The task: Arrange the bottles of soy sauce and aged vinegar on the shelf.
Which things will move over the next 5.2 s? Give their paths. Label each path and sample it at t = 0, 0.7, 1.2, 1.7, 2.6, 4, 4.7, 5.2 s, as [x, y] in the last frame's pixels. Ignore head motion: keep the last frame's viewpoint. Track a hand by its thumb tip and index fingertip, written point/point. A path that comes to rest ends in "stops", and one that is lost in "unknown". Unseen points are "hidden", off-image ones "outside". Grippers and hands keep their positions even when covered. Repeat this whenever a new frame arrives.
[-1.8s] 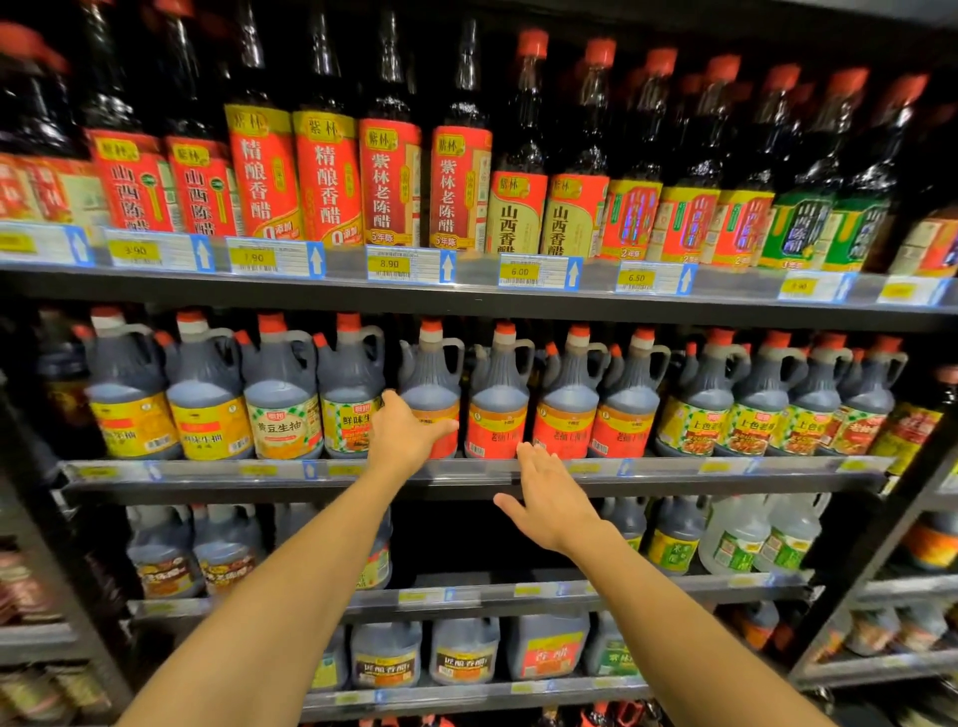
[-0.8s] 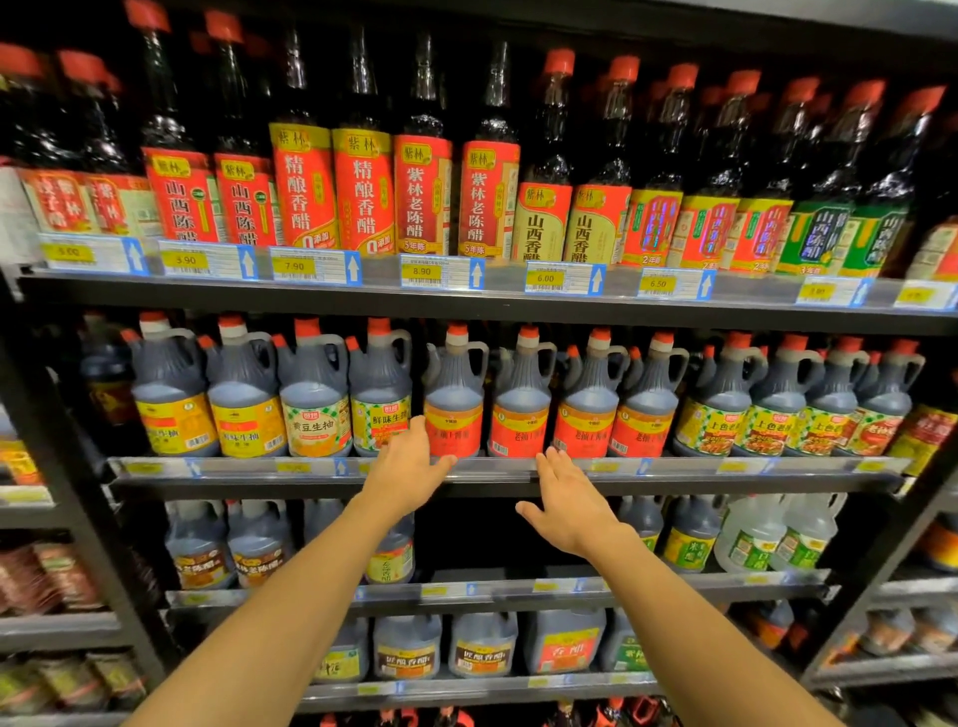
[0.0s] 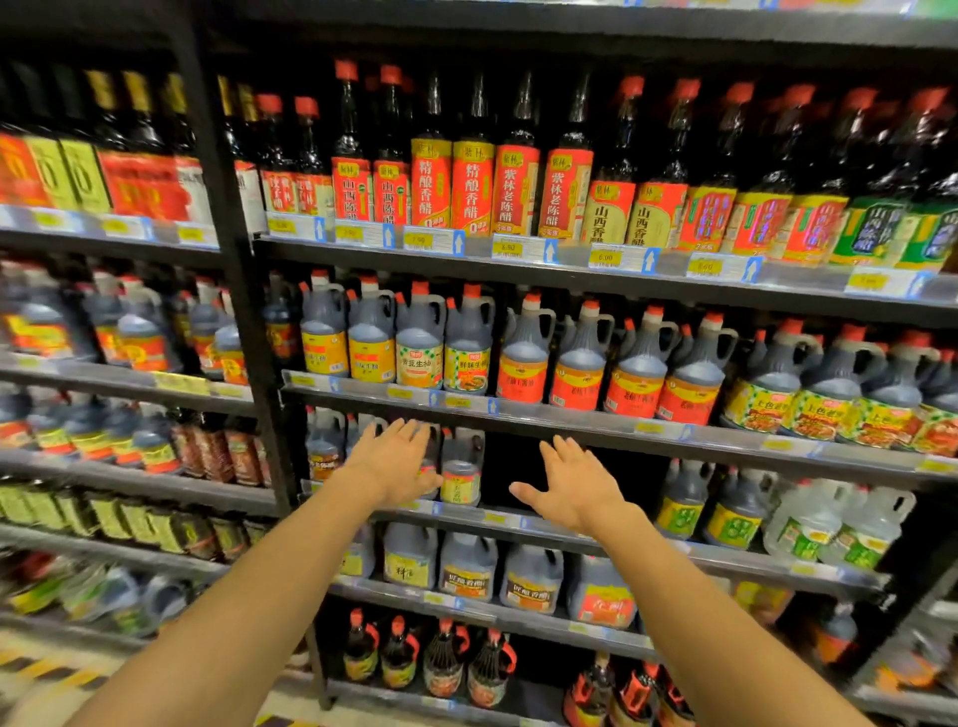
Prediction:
left hand: [442, 471]/[426, 419] [229, 488]/[207, 437] [72, 474]/[59, 430] [142, 398]/[134, 364] [205, 354]/[199, 345] [213, 341]/[199, 342] [202, 347]/[186, 337] [202, 347]/[186, 338]
right hand: [513, 483]/[545, 438] [316, 475]/[354, 421] [142, 450]/[190, 403] [170, 372]/[211, 334] [212, 343]/[270, 343] [215, 344]/[280, 341] [213, 347]/[274, 344] [213, 349]/[272, 344]

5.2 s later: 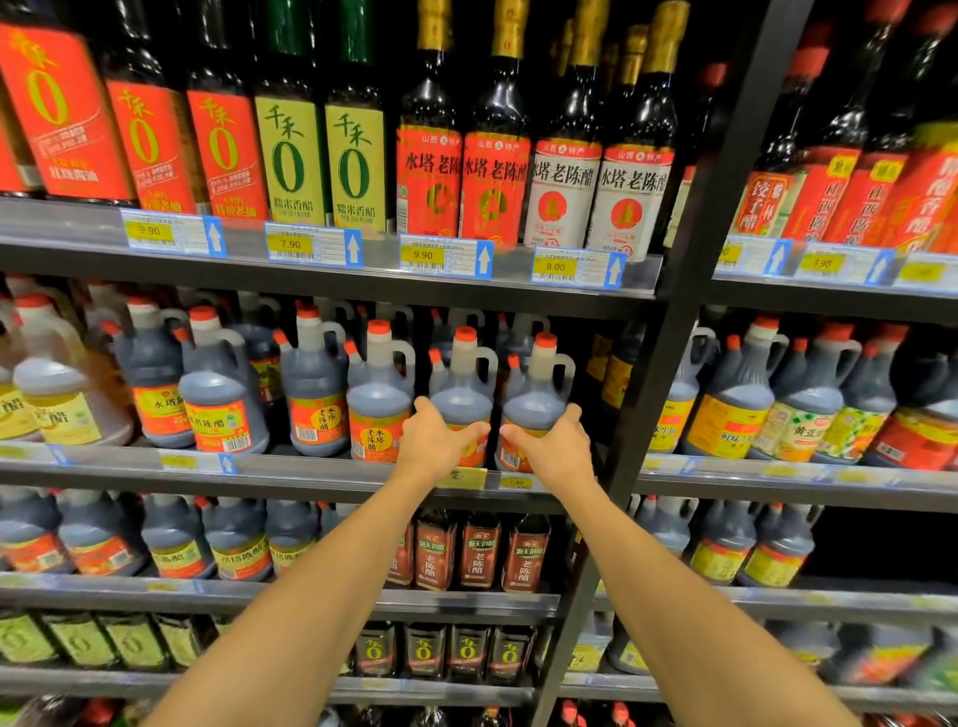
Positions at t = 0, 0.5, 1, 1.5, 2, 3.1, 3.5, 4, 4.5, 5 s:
left hand: [487, 423]/[430, 405] [482, 440]/[431, 427] [479, 439]/[431, 426] [448, 464]/[424, 448] [297, 504]/[305, 444] [314, 418]/[286, 397] [342, 399]/[290, 391] [335, 403]/[286, 395] [317, 421]/[286, 403] [319, 420]/[283, 408]
right hand: [502, 425]/[561, 407] [508, 448]/[549, 429] [504, 447]/[546, 429] [506, 446]/[553, 433] [424, 485]/[475, 472] [352, 424]/[403, 415] stops

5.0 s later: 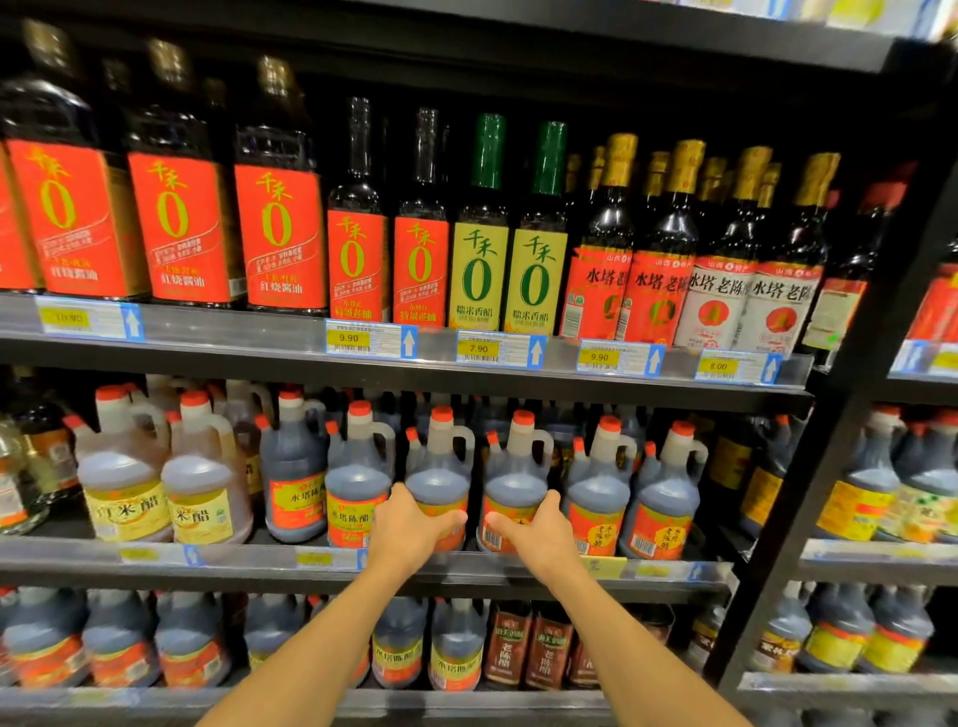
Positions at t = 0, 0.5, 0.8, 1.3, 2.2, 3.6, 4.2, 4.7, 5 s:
left hand: [465, 513]/[420, 499] [462, 511]/[418, 503] [462, 512]/[419, 504] [464, 510]/[414, 505] [332, 567]/[318, 548] [309, 487]/[270, 492] [319, 489]/[278, 491] [308, 510]/[277, 495] [301, 515]/[273, 497]
right hand: [488, 515]/[528, 501] [486, 513]/[524, 501] [485, 515]/[522, 502] [486, 516]/[525, 502] [441, 563]/[484, 512] [327, 503]/[388, 493] stops

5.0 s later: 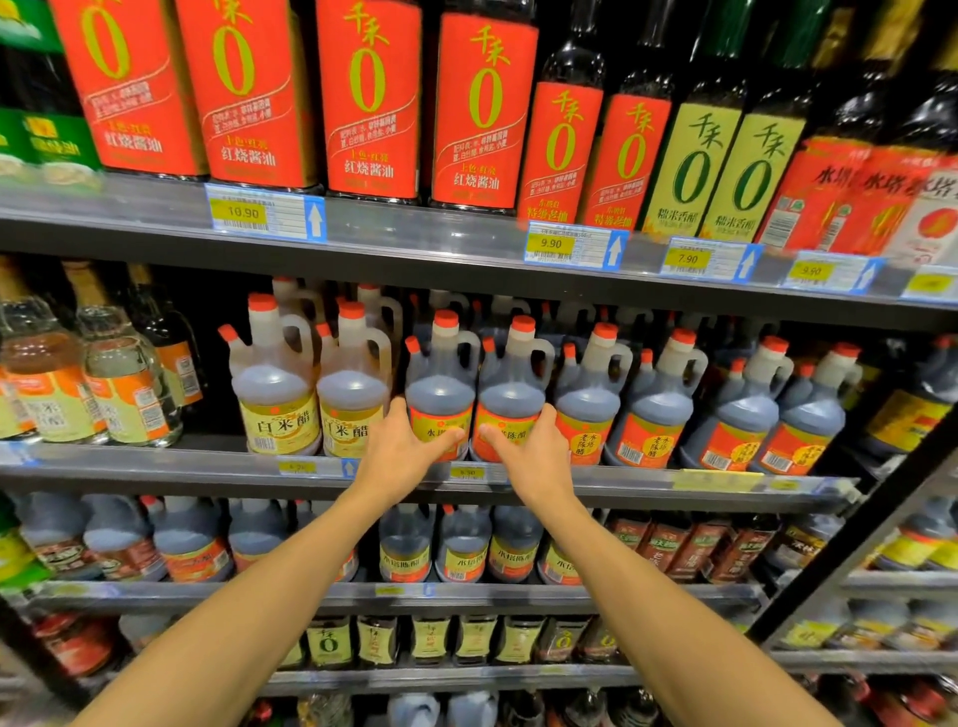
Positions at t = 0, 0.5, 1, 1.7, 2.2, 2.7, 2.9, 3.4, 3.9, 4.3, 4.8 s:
left hand: [462, 431]/[423, 413] [465, 427]/[418, 405] [458, 429]/[419, 405] [459, 428]/[417, 403] [460, 426]/[415, 402] [458, 426]/[411, 401] [458, 428]/[412, 401] [438, 455]/[404, 411] [311, 490]/[292, 469] [280, 436]/[234, 413] [310, 414]/[257, 413]
right hand: [482, 423]/[528, 414] [477, 430]/[531, 410] [480, 431]/[527, 412] [480, 434]/[526, 418] [482, 434]/[525, 421] [484, 434]/[523, 422] [483, 434]/[524, 419] [497, 441]/[533, 423] [401, 482]/[430, 453] [323, 437]/[399, 405] [314, 423]/[385, 408]

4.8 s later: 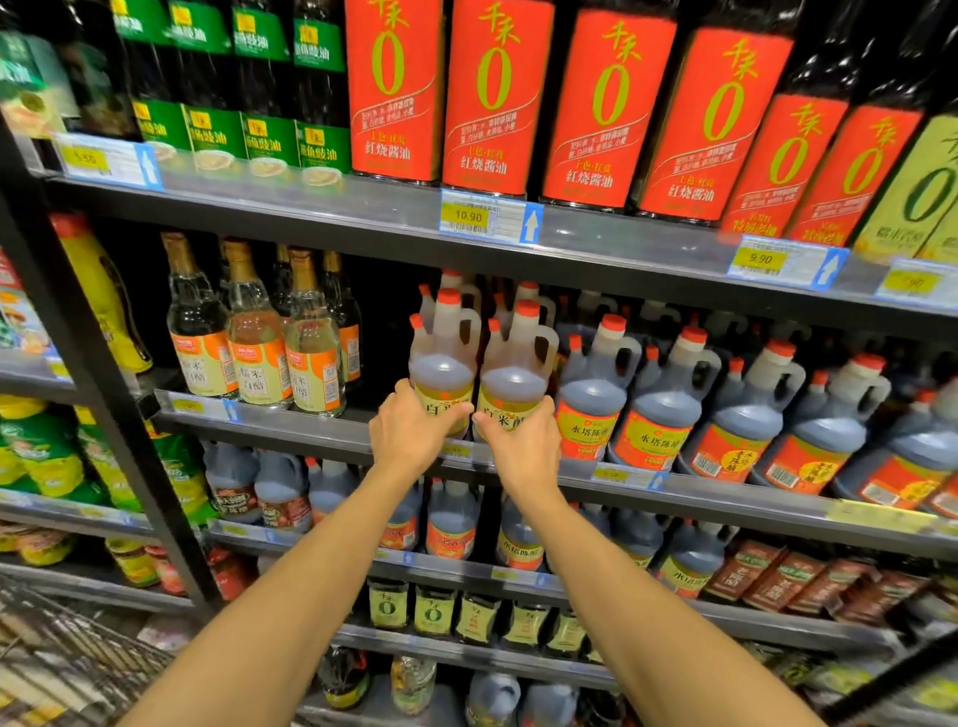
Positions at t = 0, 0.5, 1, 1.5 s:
left hand: [472, 402]/[418, 395] [469, 404]/[422, 394] [462, 407]/[423, 390] [454, 412]/[418, 397]

